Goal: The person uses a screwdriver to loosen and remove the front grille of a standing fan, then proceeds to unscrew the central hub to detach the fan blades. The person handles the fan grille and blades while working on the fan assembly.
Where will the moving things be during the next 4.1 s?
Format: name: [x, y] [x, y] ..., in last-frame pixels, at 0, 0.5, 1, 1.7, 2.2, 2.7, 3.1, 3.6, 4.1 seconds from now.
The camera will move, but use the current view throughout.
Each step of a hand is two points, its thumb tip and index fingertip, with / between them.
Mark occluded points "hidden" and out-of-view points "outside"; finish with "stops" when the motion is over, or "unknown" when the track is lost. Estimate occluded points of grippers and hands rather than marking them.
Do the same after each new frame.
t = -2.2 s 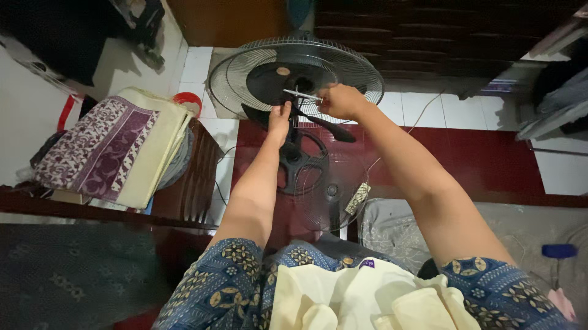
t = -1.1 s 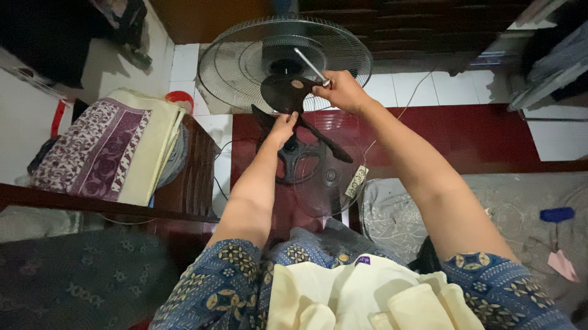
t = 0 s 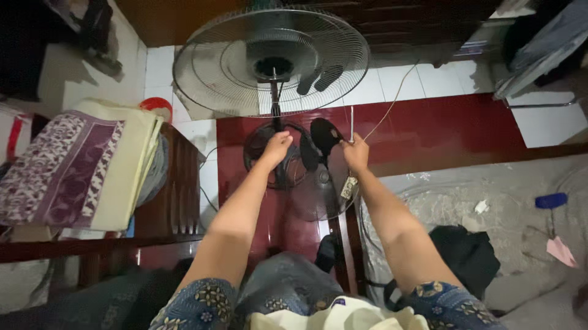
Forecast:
screwdriver with red and white handle: [352, 136] [351, 148] [352, 155] [348, 160] [346, 161] [356, 163] [348, 163] [309, 154] [289, 113]
black three-blade fan propeller: [323, 159] [325, 160] [326, 164] [322, 169] [318, 167] [320, 169] [317, 170] [320, 190] [320, 190]
left hand: [293, 134]/[291, 128] [304, 146]/[301, 141] [302, 155]/[300, 151] [300, 157]/[298, 153] [301, 156]/[299, 152] [296, 158]/[295, 154] [290, 156]/[289, 153] [282, 135]/[282, 135] [260, 68]/[253, 53]
right hand: [341, 140]/[346, 137] [341, 150]/[346, 149] [341, 156]/[345, 158] [338, 159]/[342, 162] [337, 159]/[342, 158] [346, 159]/[349, 159] [339, 160]/[339, 164] [304, 153]/[308, 154] [282, 113]/[286, 112]

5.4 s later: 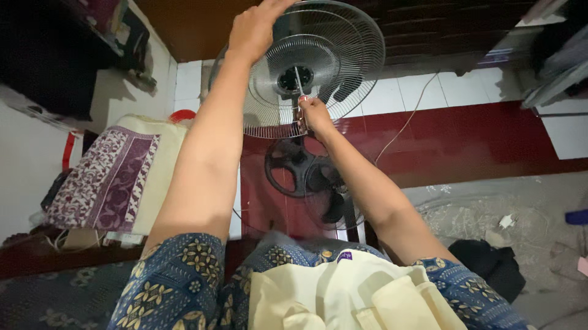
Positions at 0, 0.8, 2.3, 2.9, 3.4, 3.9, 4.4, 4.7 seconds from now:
left hand: [265, 21]/outside [269, 14]/outside [273, 11]/outside [278, 7]/outside [276, 9]/outside stops
right hand: [301, 101]/[301, 106] [305, 100]/[304, 107] [306, 92]/[299, 99] [302, 89]/[303, 105] [309, 90]/[304, 98] [306, 87]/[303, 101] [310, 88]/[303, 98] [306, 89]/[301, 101]

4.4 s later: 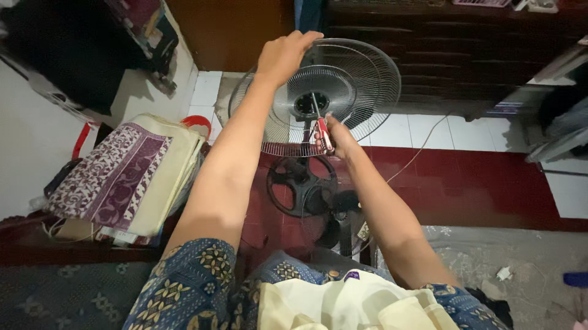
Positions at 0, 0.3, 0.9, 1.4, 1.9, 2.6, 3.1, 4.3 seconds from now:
screwdriver with red and white handle: [321, 121] [319, 120] [318, 120] [315, 123] [318, 121] [317, 124] [317, 125] [350, 53]
left hand: [306, 45]/[319, 34] [307, 47]/[314, 28] [307, 97]/[312, 106] [307, 94]/[310, 95] [305, 92]/[310, 95] [305, 94]/[309, 97] [308, 95]/[310, 97] [311, 96]/[313, 101]
right hand: [325, 116]/[317, 124] [321, 117]/[315, 127] [319, 116]/[317, 126] [319, 118]/[311, 126] [323, 118]/[314, 124] [321, 121]/[312, 128] [319, 118]/[312, 128] [342, 65]/[353, 52]

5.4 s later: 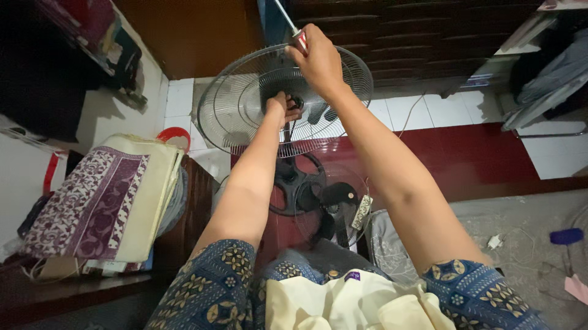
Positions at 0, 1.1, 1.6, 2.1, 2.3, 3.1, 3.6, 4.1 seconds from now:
screwdriver with red and white handle: [298, 35] [301, 38] [314, 52] [317, 114] [307, 114] [310, 109] [315, 128] [316, 142]
left hand: [283, 93]/[290, 98] [281, 98]/[285, 109] [275, 96]/[279, 105] [275, 95]/[279, 103] [282, 109]/[284, 114] [290, 114]/[292, 112] [289, 95]/[285, 101] [288, 76]/[274, 91]
right hand: [286, 48]/[304, 41] [291, 52]/[309, 45] [303, 64]/[317, 47] [304, 118]/[308, 125] [296, 116]/[298, 120] [295, 110]/[293, 111] [302, 132]/[301, 135] [309, 146]/[309, 144]

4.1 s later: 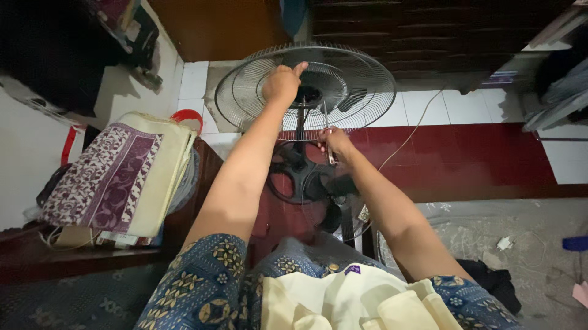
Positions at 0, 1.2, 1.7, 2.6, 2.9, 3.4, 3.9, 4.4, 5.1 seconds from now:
screwdriver with red and white handle: [328, 133] [328, 124] [331, 123] [331, 123] [332, 122] [330, 117] [338, 105] [331, 109] [330, 122]
left hand: [305, 63]/[290, 78] [301, 54]/[294, 80] [301, 54]/[295, 82] [301, 54]/[293, 82] [300, 54]/[292, 82] [301, 56]/[295, 83] [306, 77]/[297, 88] [331, 100]/[331, 103] [327, 104]/[327, 107]
right hand: [320, 137]/[321, 135] [320, 126]/[320, 127] [322, 127]/[321, 124] [324, 126]/[322, 124] [324, 126]/[322, 124] [322, 121]/[320, 120] [343, 111]/[345, 110] [329, 121]/[336, 117] [323, 118]/[322, 121]

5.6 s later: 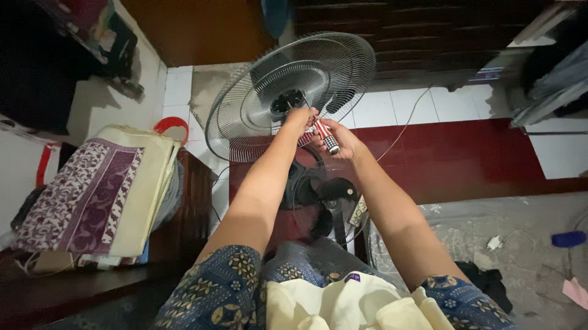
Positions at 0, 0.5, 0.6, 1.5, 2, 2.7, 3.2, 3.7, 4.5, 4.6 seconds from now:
screwdriver with red and white handle: [320, 126] [318, 124] [318, 123] [318, 122] [317, 123] [318, 127] [316, 133] [321, 133] [328, 136] [328, 136]
standing fan head with wire rear grille: [288, 103] [286, 102] [285, 101] [282, 103] [282, 102] [282, 104] [279, 107] [281, 106] [279, 110] [279, 110]
left hand: [318, 108]/[316, 113] [311, 104]/[312, 104] [309, 104]/[312, 104] [308, 104]/[309, 104] [307, 103]/[311, 105] [306, 100]/[309, 102] [299, 100]/[301, 99] [299, 100]/[303, 99] [299, 105]/[299, 107] [298, 104]/[298, 107]
right hand: [322, 116]/[315, 132] [321, 116]/[313, 128] [321, 118]/[313, 130] [320, 117]/[313, 127] [319, 117]/[310, 125] [318, 120]/[318, 135] [313, 123]/[317, 139] [321, 130]/[324, 146] [332, 131]/[327, 145] [331, 130]/[327, 144]

